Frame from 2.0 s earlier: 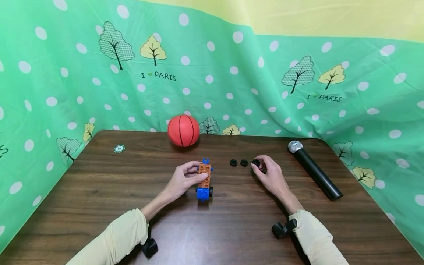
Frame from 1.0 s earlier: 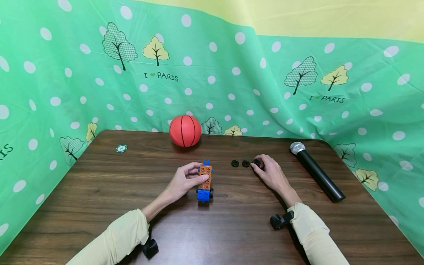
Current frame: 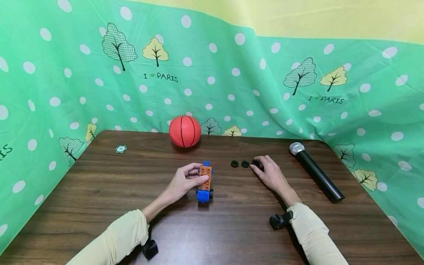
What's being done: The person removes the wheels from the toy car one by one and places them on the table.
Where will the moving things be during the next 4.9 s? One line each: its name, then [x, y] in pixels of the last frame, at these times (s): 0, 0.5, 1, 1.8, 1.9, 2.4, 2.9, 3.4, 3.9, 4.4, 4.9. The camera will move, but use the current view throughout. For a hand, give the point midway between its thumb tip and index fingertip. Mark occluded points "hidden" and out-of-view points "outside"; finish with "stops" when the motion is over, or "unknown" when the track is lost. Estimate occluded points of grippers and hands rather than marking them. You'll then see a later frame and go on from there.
blue and orange toy car: [205, 182] [205, 182] [206, 180] [206, 175] [206, 175] [207, 172] [206, 172] [206, 173] [208, 175] stops
black toy wheel: [212, 194] [213, 193] [214, 191] [215, 187] [215, 186] [215, 185] [214, 184] [214, 185] [216, 188] stops
left hand: [213, 174] [213, 174] [214, 171] [211, 164] [212, 163] [215, 172] [214, 169] [214, 171] [216, 173] stops
right hand: [260, 163] [262, 161] [241, 174] [218, 184] [219, 183] [220, 182] [218, 181] [219, 183] [221, 186] stops

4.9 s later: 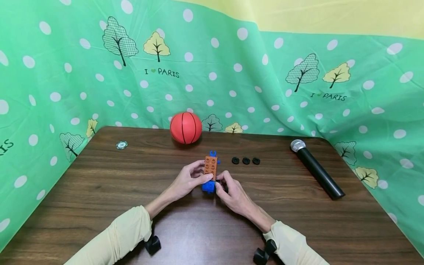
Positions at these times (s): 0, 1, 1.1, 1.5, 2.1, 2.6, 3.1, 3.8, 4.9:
black toy wheel: [218, 185] [221, 177] [222, 177] [227, 174] [232, 172] [243, 171] [256, 165] [266, 163] [266, 161]
right hand: [223, 184] [224, 177] [226, 176] [230, 174] [237, 173] [248, 171] [262, 167] [272, 163] [271, 161]

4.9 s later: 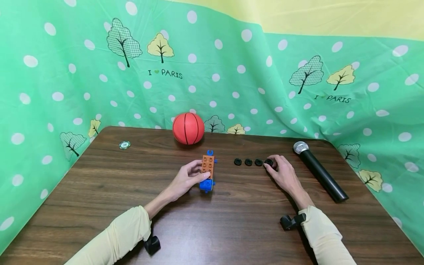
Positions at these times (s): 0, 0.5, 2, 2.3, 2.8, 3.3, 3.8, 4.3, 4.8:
blue and orange toy car: [207, 172] [208, 173] [212, 183] [213, 189] [215, 183] [215, 183] [212, 180] [208, 173] [207, 170]
left hand: [215, 170] [216, 171] [219, 179] [220, 185] [217, 182] [209, 185] [206, 180] [203, 171] [202, 168]
right hand: [274, 163] [274, 163] [237, 174] [228, 185] [235, 185] [235, 186] [230, 183] [224, 175] [223, 171]

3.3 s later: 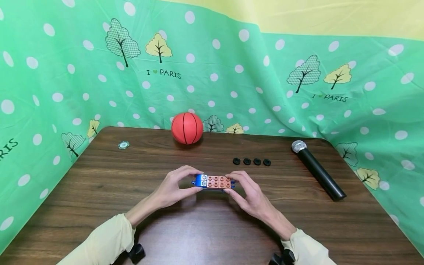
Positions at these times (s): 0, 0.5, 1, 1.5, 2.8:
blue and orange toy car: [213, 182] [210, 179] [207, 172] [205, 170] [205, 169]
left hand: [208, 184] [205, 179] [202, 170] stops
right hand: [233, 184] [228, 181] [223, 174] [221, 170] [220, 170]

